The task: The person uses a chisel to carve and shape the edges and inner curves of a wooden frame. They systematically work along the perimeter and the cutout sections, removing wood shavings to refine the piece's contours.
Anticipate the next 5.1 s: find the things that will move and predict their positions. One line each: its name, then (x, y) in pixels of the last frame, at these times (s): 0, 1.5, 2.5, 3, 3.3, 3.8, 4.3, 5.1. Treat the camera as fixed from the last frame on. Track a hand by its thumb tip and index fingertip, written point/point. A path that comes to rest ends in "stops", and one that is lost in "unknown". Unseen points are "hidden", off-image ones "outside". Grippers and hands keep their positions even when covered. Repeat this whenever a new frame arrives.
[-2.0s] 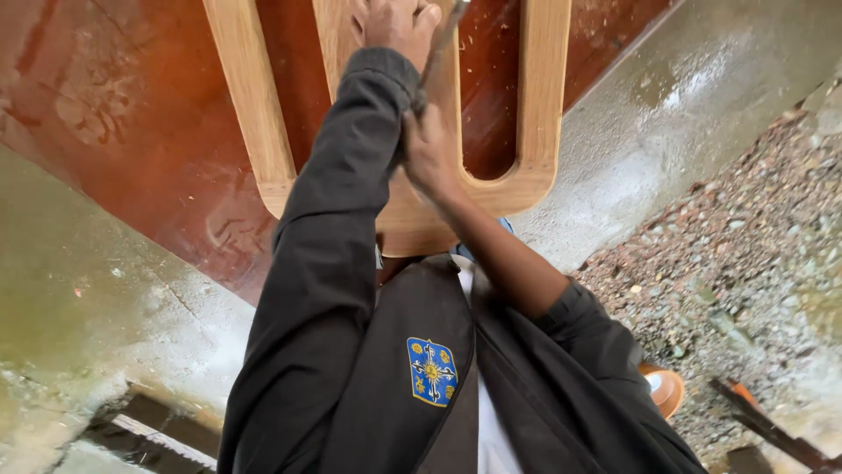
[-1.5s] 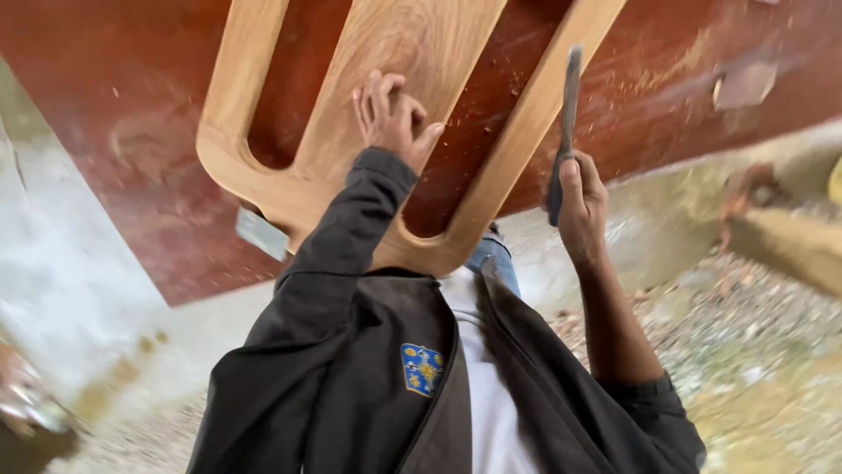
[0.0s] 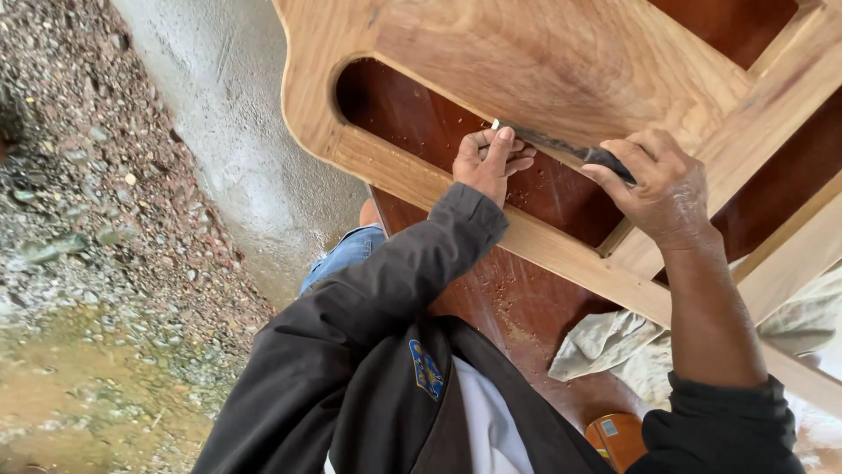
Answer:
chisel with dark blue handle: (576, 153) (550, 148) (570, 158) (552, 145) (520, 127) (546, 141) (535, 130) (495, 104)
left hand: (505, 133)/(499, 141) (479, 119)/(479, 129) (503, 131)/(505, 136) (482, 118)/(485, 126) (451, 103)/(452, 112) (482, 120)/(486, 125) (468, 110)/(471, 118) (428, 88)/(432, 98)
right hand: (585, 165)/(606, 149) (557, 158)/(581, 143) (575, 168)/(596, 151) (560, 153)/(578, 137) (530, 139)/(550, 122) (550, 150)/(569, 132) (540, 137)/(557, 122) (503, 112)/(521, 97)

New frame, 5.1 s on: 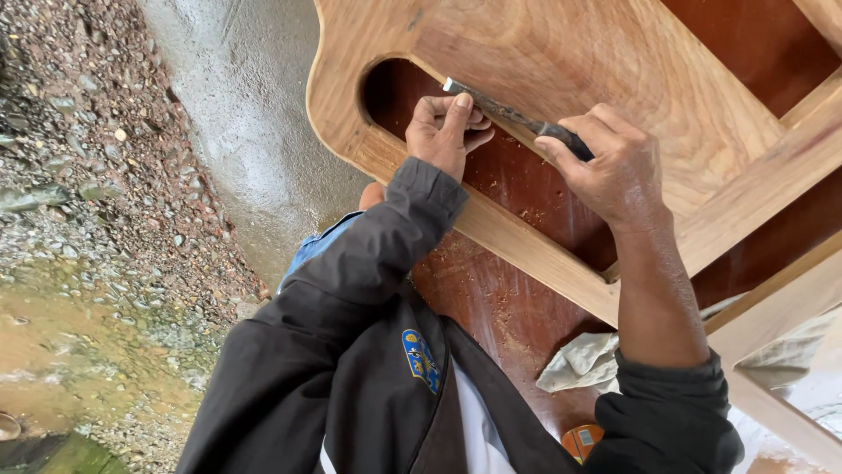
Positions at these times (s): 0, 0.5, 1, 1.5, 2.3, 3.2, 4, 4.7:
chisel with dark blue handle: (530, 125) (495, 100) (511, 115) (513, 116) (508, 123) (488, 113) (505, 131) (490, 119)
left hand: (462, 97)/(463, 107) (425, 81)/(426, 92) (444, 85)/(442, 96) (446, 87)/(443, 98) (446, 92)/(449, 98) (428, 81)/(427, 91) (442, 92)/(438, 100) (432, 86)/(429, 96)
right hand: (539, 136)/(560, 124) (507, 114)/(530, 112) (519, 126)/(540, 118) (518, 128)/(541, 120) (513, 140)/(539, 126) (496, 128)/(523, 121) (505, 140)/(533, 134) (496, 136)/(525, 130)

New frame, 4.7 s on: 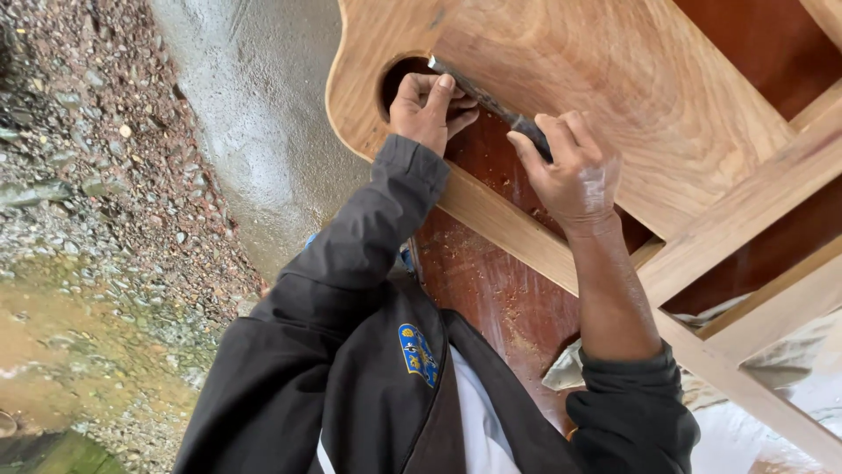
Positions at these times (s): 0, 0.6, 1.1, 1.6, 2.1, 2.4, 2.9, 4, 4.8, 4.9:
chisel with dark blue handle: (507, 116) (611, 202) (590, 179) (589, 172) (569, 155) (579, 164) (554, 150) (625, 208) (587, 170) (585, 167)
left hand: (449, 82)/(446, 92) (553, 159)/(552, 166) (532, 138)/(530, 145) (525, 135)/(524, 142) (506, 117)/(505, 125) (513, 123)/(511, 130) (494, 110)/(495, 117) (566, 169)/(562, 178) (522, 134)/(523, 140) (518, 132)/(518, 137)
right hand: (513, 131)/(542, 126) (614, 213)/(640, 201) (598, 193)/(624, 183) (599, 186)/(624, 179) (583, 171)/(606, 160) (586, 177)/(610, 165) (564, 165)/(589, 155) (629, 216)/(654, 214) (596, 182)/(619, 173) (591, 180)/(615, 170)

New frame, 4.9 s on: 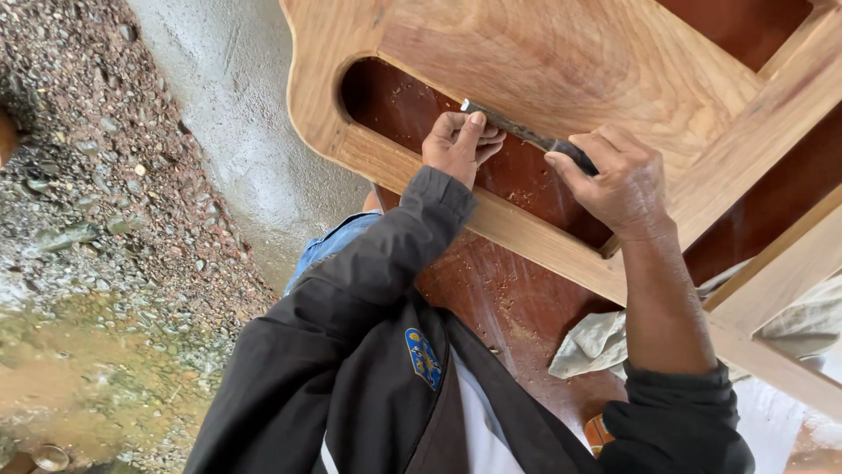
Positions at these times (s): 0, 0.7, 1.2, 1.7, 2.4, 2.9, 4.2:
chisel with dark blue handle: (545, 142) (559, 162) (538, 150) (554, 162) (467, 114) (486, 117) (442, 118)
left hand: (477, 116)/(480, 122) (502, 131)/(505, 136) (480, 119)/(487, 124) (498, 130)/(504, 134) (404, 92)/(409, 92) (389, 120)/(359, 68) (394, 70)/(407, 75)
right hand: (549, 153)/(572, 140) (561, 177)/(588, 163) (538, 164)/(566, 152) (553, 176)/(583, 165) (476, 128)/(501, 113) (493, 130)/(509, 125) (445, 138)/(431, 111)

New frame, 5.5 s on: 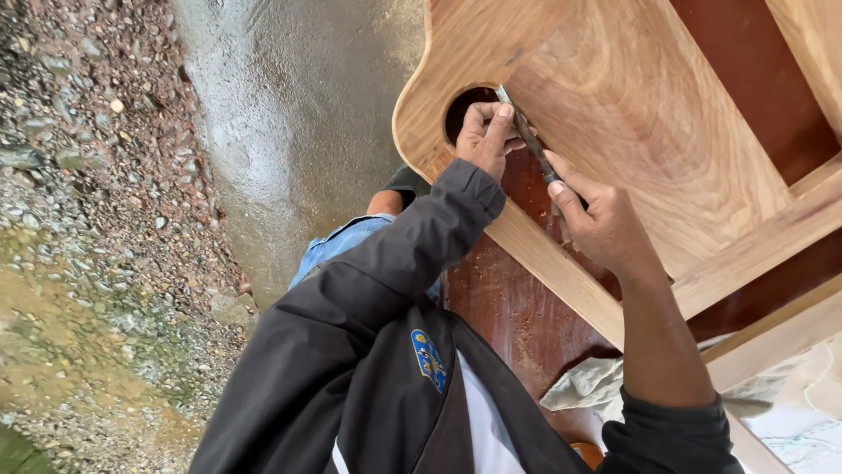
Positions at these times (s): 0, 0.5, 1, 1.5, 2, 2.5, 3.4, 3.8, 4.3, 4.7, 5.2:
chisel with dark blue handle: (543, 163) (551, 156) (558, 141) (561, 132) (552, 167) (556, 164) (570, 115) (594, 132) (664, 97) (636, 63) (617, 61)
left hand: (508, 106)/(510, 111) (506, 105)/(510, 115) (497, 101)/(508, 118) (499, 105)/(512, 119) (511, 118)/(518, 126) (504, 111)/(511, 120) (490, 102)/(508, 117) (529, 137)/(533, 147) (547, 68)/(543, 72) (522, 82)/(522, 74) (510, 87)/(510, 79)
right hand: (559, 186)/(543, 160) (572, 176)/(554, 151) (580, 159)/(559, 128) (580, 153)/(557, 128) (568, 188)/(554, 159) (574, 176)/(556, 151) (584, 122)/(553, 108) (610, 150)/(569, 132) (841, 110)/(726, 89) (693, 17)/(677, 53) (659, 16)/(648, 46)

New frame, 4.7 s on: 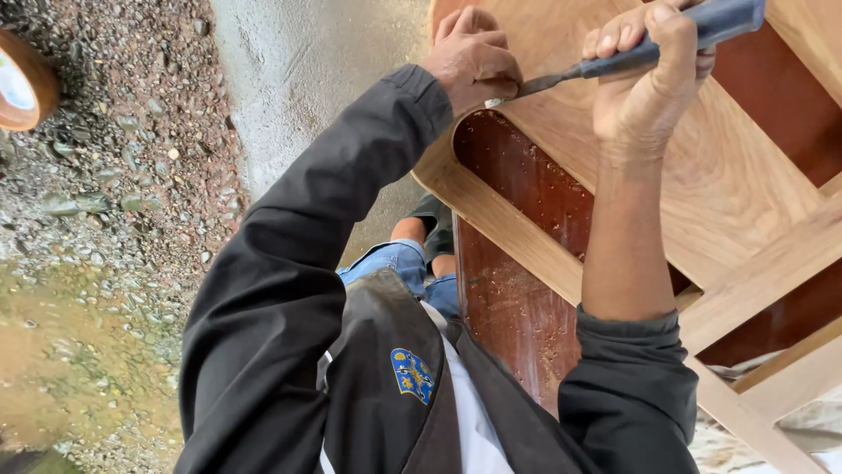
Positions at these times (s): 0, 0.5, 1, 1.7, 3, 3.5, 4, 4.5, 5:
chisel with dark blue handle: (618, 61) (601, 61) (591, 54) (558, 61) (597, 119) (594, 121) (584, 110) (589, 113) (581, 104)
left hand: (519, 92)/(519, 85) (508, 97)/(507, 90) (502, 92)/(500, 90) (482, 107)/(477, 103) (505, 111)/(500, 97) (501, 117)/(498, 109) (485, 120)/(484, 112) (497, 114)/(491, 108) (485, 113)/(480, 111)
right hand: (655, 9)/(648, 44) (627, 13)/(620, 41) (615, 4)/(614, 33) (584, 10)/(579, 39) (655, 96)/(647, 110) (642, 104)/(639, 109) (633, 86)/(629, 96) (639, 91)/(634, 101) (630, 77)/(626, 85)

